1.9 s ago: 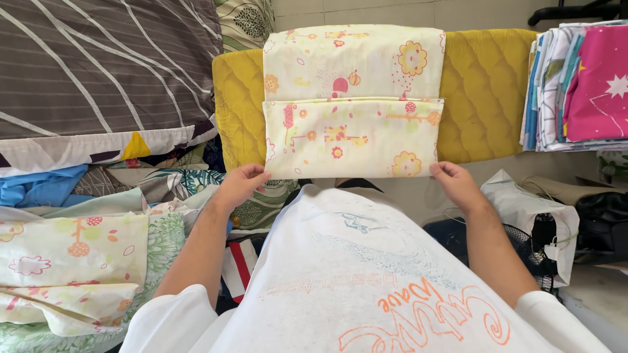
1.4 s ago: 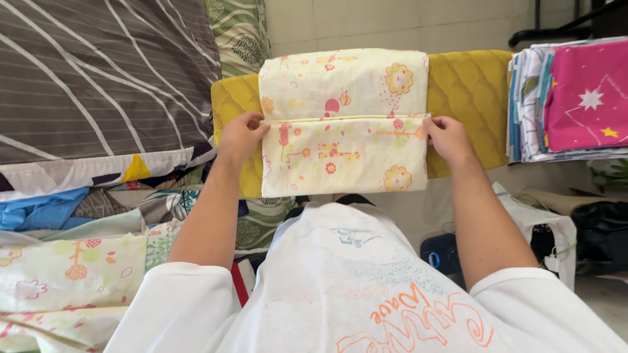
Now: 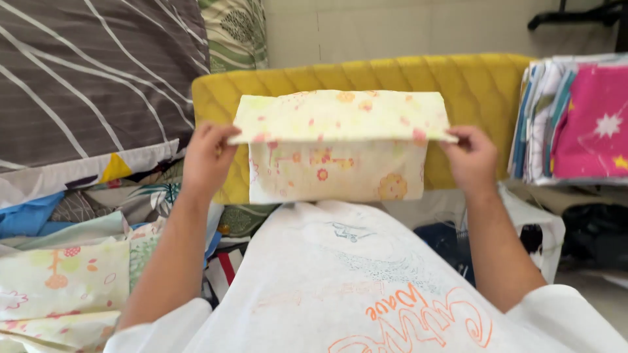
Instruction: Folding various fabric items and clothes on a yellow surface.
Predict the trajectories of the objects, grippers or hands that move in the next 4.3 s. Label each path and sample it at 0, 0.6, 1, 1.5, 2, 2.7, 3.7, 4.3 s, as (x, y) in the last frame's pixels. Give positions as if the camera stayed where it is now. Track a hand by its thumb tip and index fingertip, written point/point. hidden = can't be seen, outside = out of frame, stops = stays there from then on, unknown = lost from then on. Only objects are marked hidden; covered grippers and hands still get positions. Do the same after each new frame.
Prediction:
pale yellow patterned pillowcase: (339, 140) (342, 157) (337, 156) (322, 165) (328, 144) (324, 138) (327, 139) (331, 147)
left hand: (236, 145)/(237, 132) (266, 190)/(263, 180) (258, 192)/(250, 177) (256, 145)/(244, 144) (251, 128)/(234, 113) (245, 168)/(237, 166) (250, 177)/(243, 175) (312, 179)/(293, 139)
right hand: (444, 139)/(449, 132) (427, 183)/(430, 176) (410, 187)/(421, 177) (393, 143)/(404, 144) (410, 121)/(423, 113) (395, 162)/(404, 164) (411, 163)/(417, 157) (363, 160)/(375, 134)

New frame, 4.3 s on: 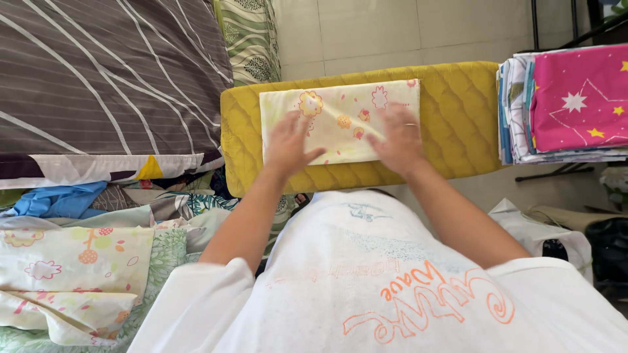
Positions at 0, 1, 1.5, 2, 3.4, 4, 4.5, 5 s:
pale yellow patterned pillowcase: (341, 123) (340, 106) (340, 103) (336, 103) (340, 113) (345, 113) (355, 108) (393, 109)
left hand: (323, 152)/(306, 115) (327, 123)/(304, 92) (305, 100)/(283, 68) (315, 110)/(284, 70) (288, 129)/(267, 108) (285, 112)/(281, 110) (290, 90)/(293, 81) (395, 91)/(387, 66)
right hand: (370, 136)/(381, 110) (349, 115)/(355, 89) (383, 86)/(401, 57) (345, 101)/(354, 74) (386, 123)/(406, 98) (331, 102)/(352, 74) (332, 102)/(350, 73) (380, 79)/(380, 88)

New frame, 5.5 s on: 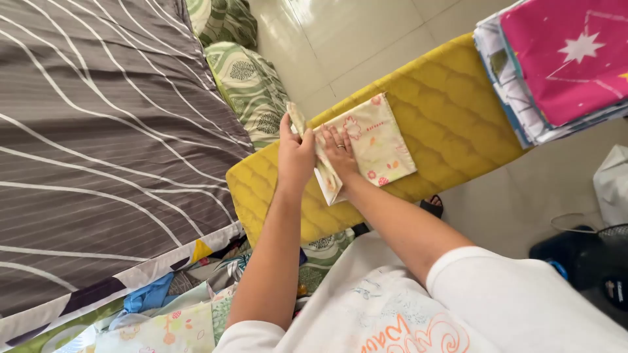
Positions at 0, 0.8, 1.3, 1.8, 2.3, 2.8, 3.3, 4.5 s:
pale yellow patterned pillowcase: (355, 149) (347, 147) (341, 147) (341, 148) (341, 157) (336, 157) (347, 156) (389, 176)
left hand: (316, 131)/(294, 113) (340, 141)/(309, 130) (338, 207)/(311, 190) (325, 198)/(309, 187) (336, 213)/(329, 203) (355, 185)/(319, 150) (360, 181)/(325, 148) (351, 167)/(359, 152)
right hand: (341, 138)/(340, 131) (360, 129)/(359, 130) (363, 126)/(361, 124) (364, 128)/(362, 123) (355, 121)/(360, 112) (335, 163)/(332, 135) (353, 137)/(355, 108) (417, 172)/(416, 162)

